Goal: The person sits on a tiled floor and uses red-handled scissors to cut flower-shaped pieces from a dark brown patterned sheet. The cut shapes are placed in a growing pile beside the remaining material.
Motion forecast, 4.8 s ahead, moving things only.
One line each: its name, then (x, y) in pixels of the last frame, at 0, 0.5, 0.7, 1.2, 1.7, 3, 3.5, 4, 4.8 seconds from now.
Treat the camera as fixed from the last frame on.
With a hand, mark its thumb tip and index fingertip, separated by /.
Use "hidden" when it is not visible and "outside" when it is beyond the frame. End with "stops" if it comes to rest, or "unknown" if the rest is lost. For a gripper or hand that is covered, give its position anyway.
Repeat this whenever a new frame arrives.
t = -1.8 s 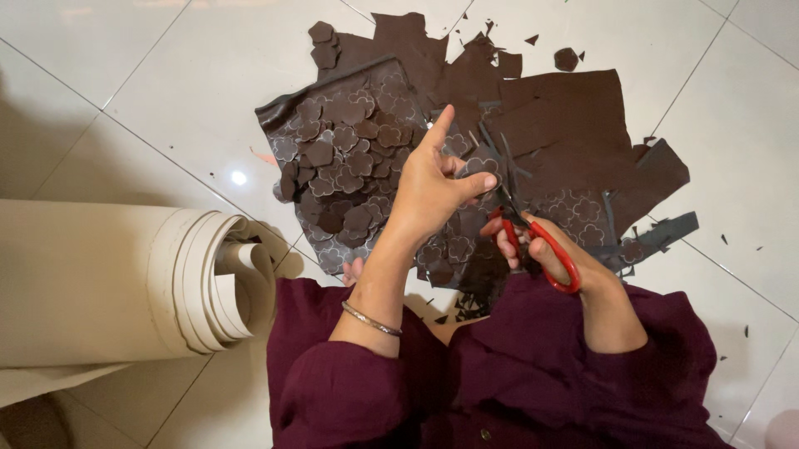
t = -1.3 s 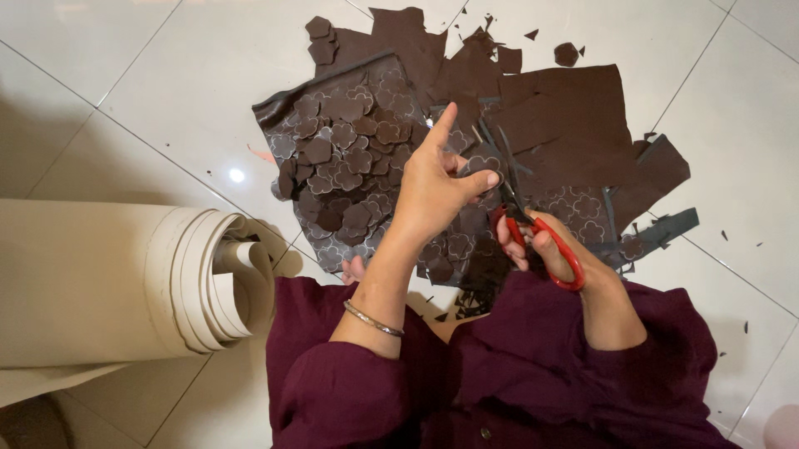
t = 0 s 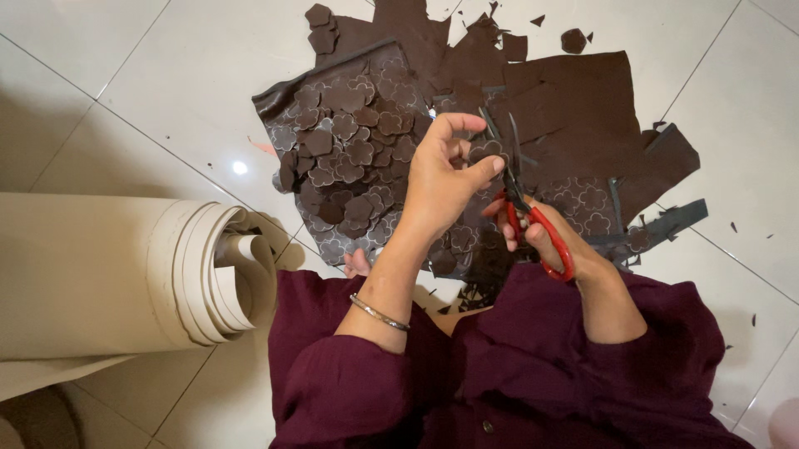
red-handled scissors: (516, 197) (517, 199) (517, 197) (520, 197) (519, 196) (541, 175) (506, 194) (513, 193) (515, 194)
left hand: (500, 162)/(482, 125) (500, 164)/(477, 120) (500, 163)/(475, 118) (500, 164)/(475, 114) (501, 161)/(477, 116) (483, 149)/(480, 142) (480, 145)/(472, 137) (488, 152)/(476, 144) (497, 158)/(491, 145)
right hand: (540, 229)/(489, 216) (544, 228)/(488, 217) (547, 225)/(491, 221) (558, 223)/(515, 235) (554, 222)/(516, 237) (530, 192)/(508, 179) (502, 215)/(479, 205) (515, 216)/(481, 203) (530, 215)/(482, 212)

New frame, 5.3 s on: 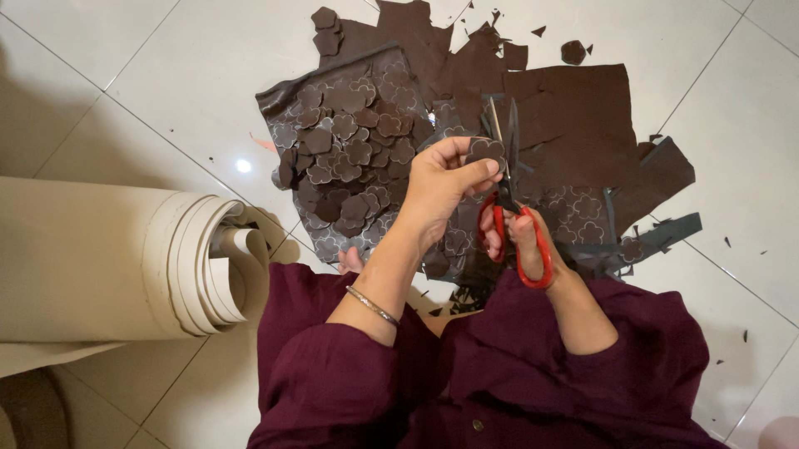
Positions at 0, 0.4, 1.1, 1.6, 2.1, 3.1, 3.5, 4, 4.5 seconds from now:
red-handled scissors: (507, 197) (508, 197) (564, 165) (539, 169) (545, 168) (556, 166) (495, 197) (496, 202) (498, 203)
brown piece with flower outlines: hidden hidden hidden hidden (504, 189) (463, 139) (467, 132) (472, 146) (472, 146)
left hand: (492, 162)/(490, 149) (484, 161)/(482, 148) (422, 156)/(428, 118) (467, 161)/(467, 159) (503, 229)/(487, 182) (455, 158)/(454, 140) (463, 152)/(459, 125) (475, 162)/(465, 126) (475, 163)/(466, 126)
right hand: (529, 221)/(487, 231) (531, 214)/(500, 234) (595, 174)/(532, 199) (520, 178)/(510, 187) (501, 209)/(503, 194) (517, 190)/(515, 178) (497, 226)/(473, 209) (512, 227)/(473, 217) (523, 229)/(472, 221)

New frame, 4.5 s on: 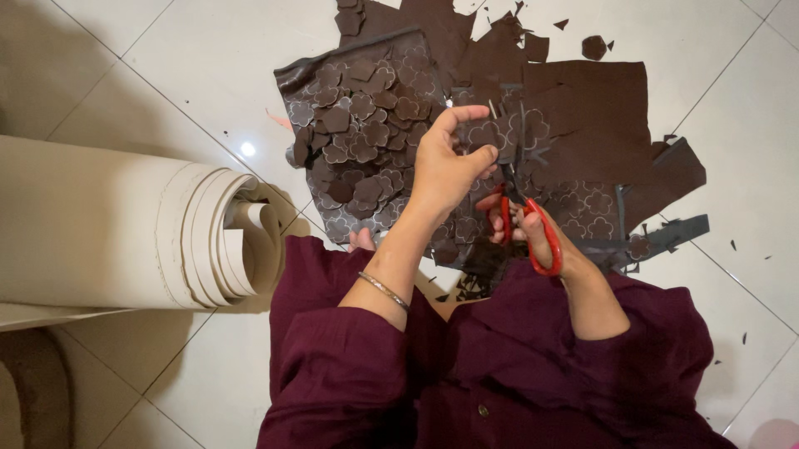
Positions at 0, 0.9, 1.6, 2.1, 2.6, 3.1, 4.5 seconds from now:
left hand: (493, 151)/(486, 114) (491, 150)/(486, 113) (488, 148)/(488, 114) (483, 142)/(468, 122) (488, 144)/(477, 130) stops
right hand: (538, 218)/(483, 210) (547, 217)/(509, 227) (542, 209)/(519, 232) (520, 217)/(483, 197) (515, 224)/(478, 204) (526, 217)/(479, 206) (536, 216)/(501, 226)

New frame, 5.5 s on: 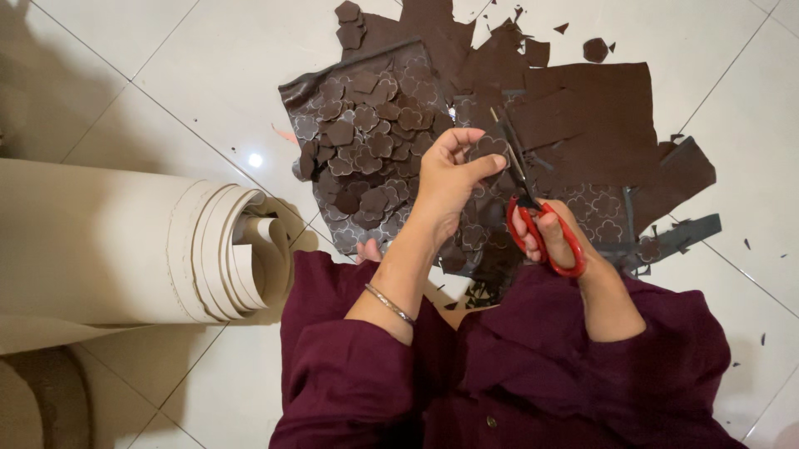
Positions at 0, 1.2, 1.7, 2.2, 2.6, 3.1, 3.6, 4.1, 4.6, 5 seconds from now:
red-handled scissors: (527, 196) (524, 195) (523, 195) (519, 199) (538, 179) (558, 171) (544, 175) (514, 194) stops
brown flower-shaped piece: hidden hidden hidden hidden hidden (508, 180) (490, 156) (489, 144) (492, 148) (491, 151)
left hand: (500, 160)/(486, 138) (502, 158)/(495, 148) (500, 158)/(496, 146) (497, 159)/(495, 147) (490, 159)/(484, 148) (508, 182)/(509, 169) (488, 151)/(476, 142) (489, 149)/(473, 137) (494, 154)/(479, 134) (505, 160)/(489, 144)
right hand: (555, 218)/(526, 233) (550, 222)/(503, 223) (552, 220)/(512, 229) (542, 220)/(512, 236) (522, 199)/(506, 206) (523, 197)/(524, 195) (532, 192)/(510, 185) (521, 219)/(485, 205) (530, 216)/(485, 209) (531, 218)/(485, 213)

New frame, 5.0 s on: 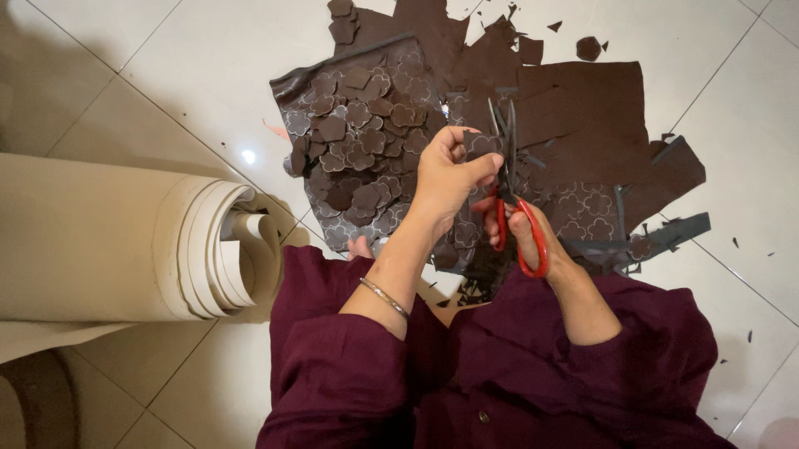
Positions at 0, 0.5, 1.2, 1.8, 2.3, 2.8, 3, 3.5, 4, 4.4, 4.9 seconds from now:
red-handled scissors: (507, 192) (509, 195) (519, 190) (516, 194) (516, 195) (522, 194) (522, 196) (522, 195) (514, 197) (513, 197) (530, 180)
brown flower-shaped piece: (483, 148) (486, 150) (485, 141) (495, 150) (494, 152) (492, 152) (490, 152) (487, 150) (482, 150) (480, 152) (470, 173)
left hand: (497, 158)/(481, 141) (499, 158)/(485, 144) (490, 157)/(488, 155) (502, 159)/(494, 166) (504, 161)/(497, 167) (500, 162)/(493, 169) (499, 162)/(490, 167) (495, 160)/(489, 163) (495, 157)/(489, 156) (493, 156)/(486, 157) (465, 178)/(466, 167)
right hand: (522, 216)/(477, 211) (527, 220)/(496, 228) (522, 218)/(492, 202) (527, 225)/(486, 205) (536, 225)/(489, 210) (542, 225)/(507, 222) (543, 224)/(512, 224) (537, 221)/(517, 226) (530, 221)/(503, 226) (536, 216)/(512, 234) (536, 188)/(513, 214)

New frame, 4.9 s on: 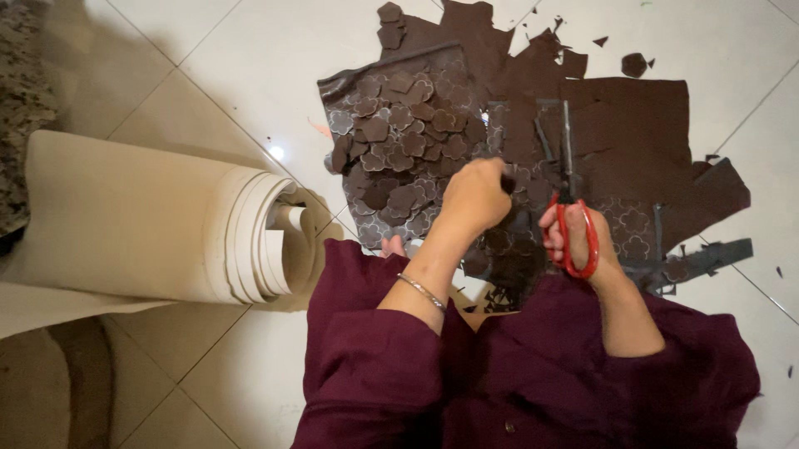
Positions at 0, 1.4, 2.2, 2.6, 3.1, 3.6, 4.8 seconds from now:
red-handled scissors: (568, 192) (595, 182) (589, 176) (586, 181) (585, 181) (583, 181) (569, 195)
brown flower-shaped piece: (506, 182) (528, 164) hidden hidden hidden hidden hidden
left hand: (500, 187)/(502, 176) (523, 173)/(531, 150) (397, 135)/(379, 103) (468, 195)/(475, 191) (449, 179)/(442, 158) (466, 237)/(472, 197) (448, 154)/(448, 142)
right hand: (574, 201)/(546, 225) (607, 181)/(562, 210) (602, 177)/(562, 207) (594, 180)/(560, 210) (592, 182)/(558, 212) (589, 181)/(557, 212) (550, 200)/(550, 224)

